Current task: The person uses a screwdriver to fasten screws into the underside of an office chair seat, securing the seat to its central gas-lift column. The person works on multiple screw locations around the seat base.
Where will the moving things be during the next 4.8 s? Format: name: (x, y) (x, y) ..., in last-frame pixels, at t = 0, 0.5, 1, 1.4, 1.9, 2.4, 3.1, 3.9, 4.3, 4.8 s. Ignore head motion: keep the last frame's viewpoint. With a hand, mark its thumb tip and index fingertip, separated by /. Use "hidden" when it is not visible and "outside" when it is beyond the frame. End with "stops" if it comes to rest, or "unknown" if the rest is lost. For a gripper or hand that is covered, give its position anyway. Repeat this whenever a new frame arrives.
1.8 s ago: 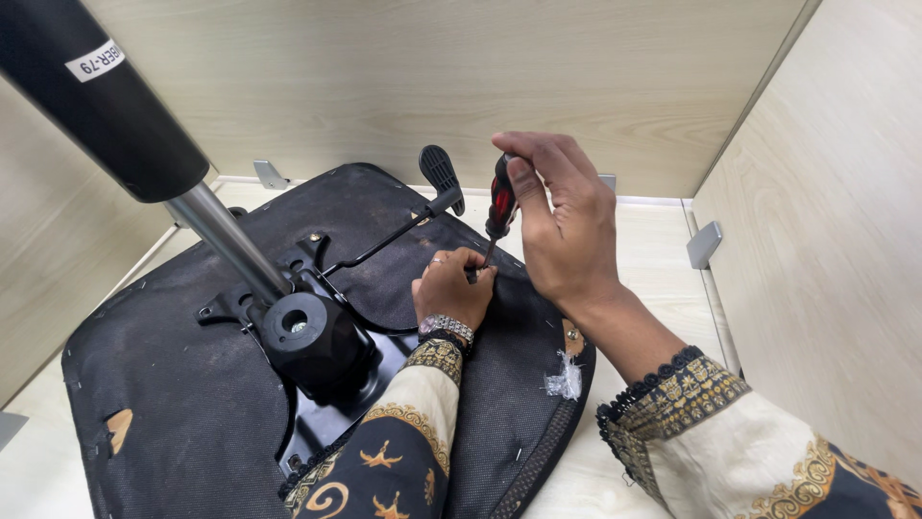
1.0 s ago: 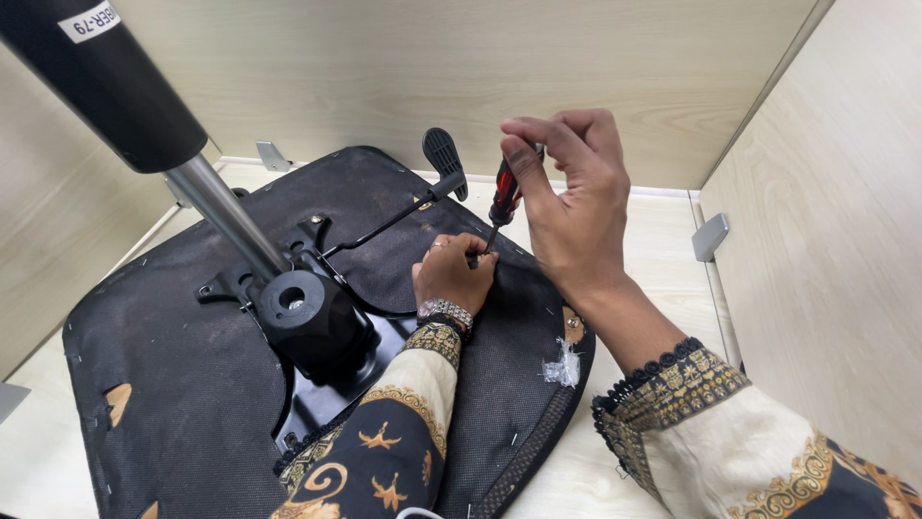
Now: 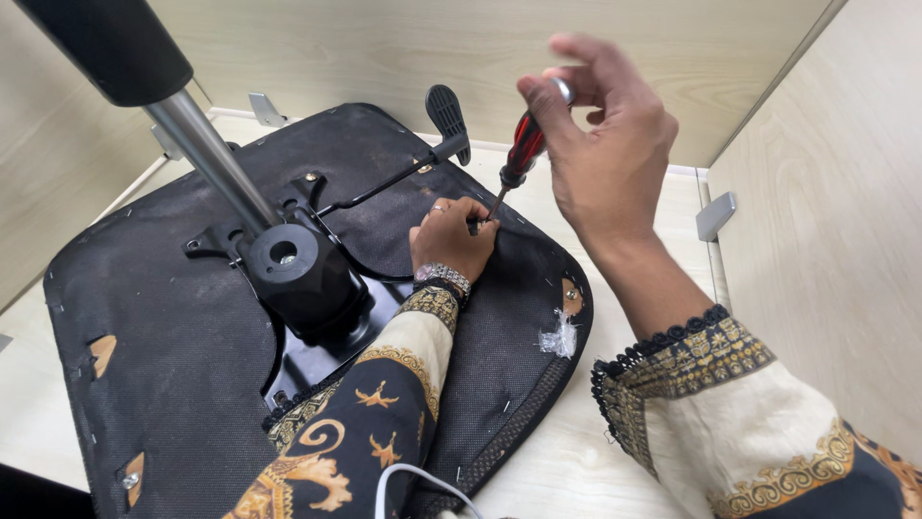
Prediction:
red and black screwdriver: (520, 159) (515, 160) (524, 156) (520, 155) (516, 163) (526, 162) (577, 183) (505, 217) stops
right hand: (527, 79)/(552, 54) (541, 97)/(522, 76) (534, 86)/(538, 71) (529, 100)/(536, 64) (530, 105)/(526, 64) (536, 110)/(559, 42) (535, 177)/(584, 160) (490, 283)/(506, 242) (486, 281)/(508, 235) (483, 281)/(503, 238)

